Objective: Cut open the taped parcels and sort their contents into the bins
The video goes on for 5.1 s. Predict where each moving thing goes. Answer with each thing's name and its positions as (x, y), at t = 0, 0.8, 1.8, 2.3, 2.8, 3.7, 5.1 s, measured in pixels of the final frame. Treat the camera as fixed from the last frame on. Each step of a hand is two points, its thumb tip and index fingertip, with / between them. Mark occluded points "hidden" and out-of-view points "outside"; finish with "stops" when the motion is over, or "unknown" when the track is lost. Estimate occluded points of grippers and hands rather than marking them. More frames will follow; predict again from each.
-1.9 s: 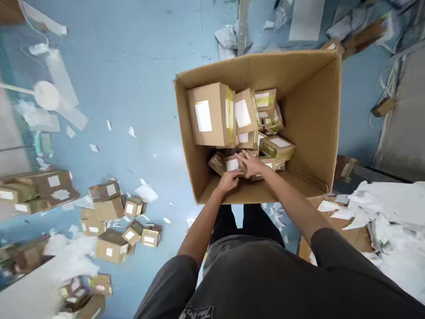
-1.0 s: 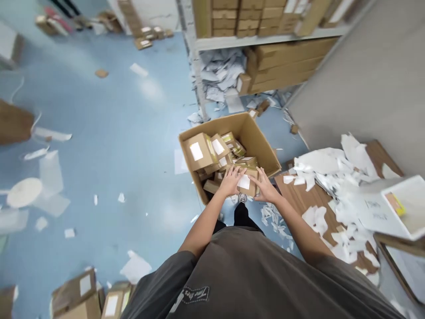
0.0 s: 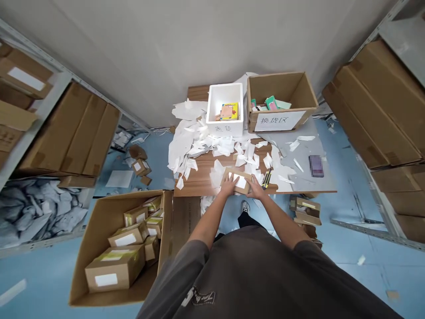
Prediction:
small taped cardboard parcel: (238, 181) (236, 171) (229, 170) (234, 169) (237, 167) (235, 165) (227, 167)
left hand: (235, 193)/(239, 176) (231, 187)/(234, 174) (225, 174)/(223, 160) (230, 166)/(225, 157) (235, 183)/(234, 170) (233, 172)/(230, 158) (227, 181)/(219, 160)
right hand: (247, 196)/(244, 177) (240, 184)/(244, 169) (235, 173)/(238, 162) (238, 163)/(242, 156) (244, 182)/(241, 172) (242, 168)/(242, 160) (264, 176)/(269, 175)

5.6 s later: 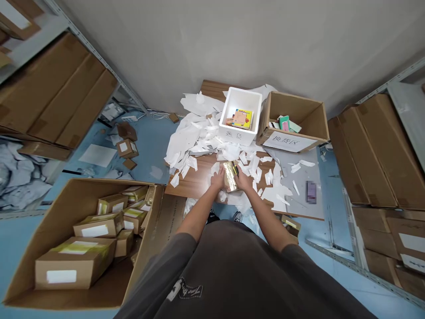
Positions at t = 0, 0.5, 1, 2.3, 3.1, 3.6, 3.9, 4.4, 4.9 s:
small taped cardboard parcel: (229, 176) (226, 175) (227, 175) (227, 177) (225, 180) (226, 181) stops
yellow and black utility knife: (236, 171) hidden hidden (244, 176) (245, 191) (242, 198) (247, 199) (239, 191) (244, 191)
left hand: (231, 189)/(227, 169) (228, 187)/(227, 169) (226, 188)/(227, 169) (229, 191)/(235, 184) (227, 195)/(233, 184) (228, 195)/(233, 183) (230, 188)/(231, 173) (229, 186)/(228, 174) (229, 184)/(227, 176)
right hand: (234, 175)/(236, 166) (224, 181)/(231, 167) (228, 187)/(230, 174) (241, 183)/(247, 174) (245, 192)/(243, 192) (242, 197)/(239, 199) (248, 199)/(246, 198) (240, 195)/(241, 189) (247, 194)/(248, 189)

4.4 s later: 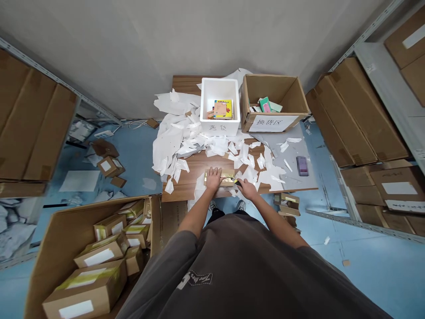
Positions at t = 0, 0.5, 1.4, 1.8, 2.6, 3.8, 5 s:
yellow and black utility knife: (236, 182) (241, 181) (251, 179) (239, 174) (241, 175) (242, 185) (252, 180)
left hand: (225, 179)/(222, 168) (225, 177)/(221, 170) (225, 176)/(221, 169) (222, 180)/(216, 172) (229, 188)/(231, 180) (229, 190)/(228, 175) (228, 179)/(226, 171)
right hand: (238, 185)/(237, 179) (244, 183)/(244, 177) (248, 181)/(249, 175) (230, 172)/(237, 167) (234, 176)/(239, 172) (240, 185)/(243, 188) (251, 182)/(252, 179)

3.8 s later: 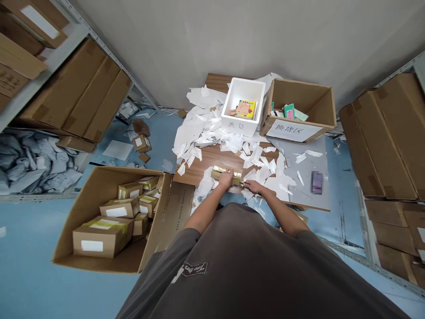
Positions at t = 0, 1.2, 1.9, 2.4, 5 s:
small taped cardboard parcel: (226, 176) (230, 176) (231, 173) (230, 170) (226, 163)
yellow and black utility knife: (245, 184) (257, 182) (243, 166) (239, 182) hidden
left hand: (232, 186)/(234, 172) (234, 175)/(233, 168) (225, 180)/(220, 170) (225, 173)/(224, 169) (224, 175)/(222, 157)
right hand: (244, 184)/(246, 187) (254, 183)/(257, 181) (238, 165)/(242, 164) (235, 179)/(234, 173) unknown

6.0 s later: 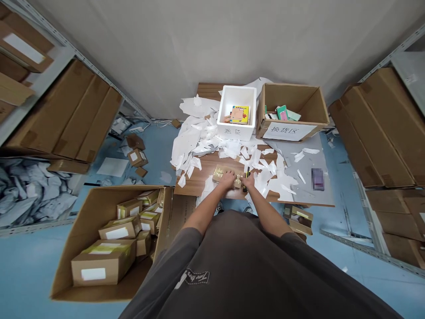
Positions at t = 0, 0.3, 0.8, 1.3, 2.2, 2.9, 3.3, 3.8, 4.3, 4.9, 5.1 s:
yellow and black utility knife: (246, 179) (249, 179) (246, 182) (246, 185) (248, 188) (244, 181) (259, 181) (239, 164) (239, 187) (243, 178) (244, 186)
left hand: (235, 188)/(238, 179) (237, 186)/(238, 177) (233, 189)/(236, 173) (233, 190)/(237, 174) (233, 182)/(233, 169) (233, 178)/(231, 169) (234, 176)/(231, 168) (222, 185)/(219, 176) (219, 187)/(226, 183) (234, 193)/(233, 182) (231, 193)/(232, 185)
right hand: (239, 179)/(244, 174) (247, 178)/(247, 179) (245, 181)/(246, 185) (245, 183)/(247, 187) (249, 187)/(247, 187) (245, 185)/(246, 181) (255, 181)/(257, 180) (234, 166)/(239, 163) (231, 186)/(237, 184) (239, 179)/(241, 179) (242, 189)/(245, 192)

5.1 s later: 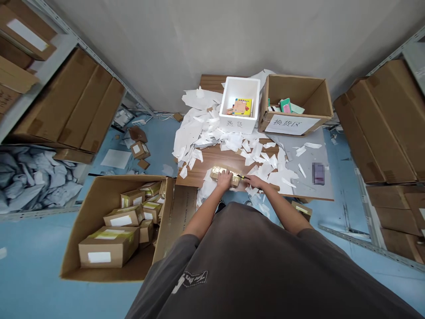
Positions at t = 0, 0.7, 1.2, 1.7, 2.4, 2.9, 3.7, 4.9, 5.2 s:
small taped cardboard parcel: (226, 176) (226, 177) (225, 176) (226, 177) (228, 178) (229, 177) (234, 174) (217, 163) (220, 164)
yellow and black utility knife: (244, 178) (244, 182) (246, 184) (248, 184) (244, 181) (245, 184) (242, 183) (271, 174) (272, 176)
left hand: (231, 184)/(233, 177) (230, 188)/(231, 173) (229, 188)/(230, 175) (231, 181)/(228, 166) (230, 177)/(227, 169) (231, 174)/(226, 167) (233, 178)/(228, 169) (216, 166)/(213, 163) (218, 168)/(210, 162)
right hand: (242, 180)/(245, 184) (241, 183)/(246, 187) (238, 186)/(246, 189) (247, 181)/(247, 188) (242, 182)/(244, 180) (241, 180)/(244, 180) (239, 177)/(239, 177) (272, 172)/(274, 173) (242, 171)/(244, 166)

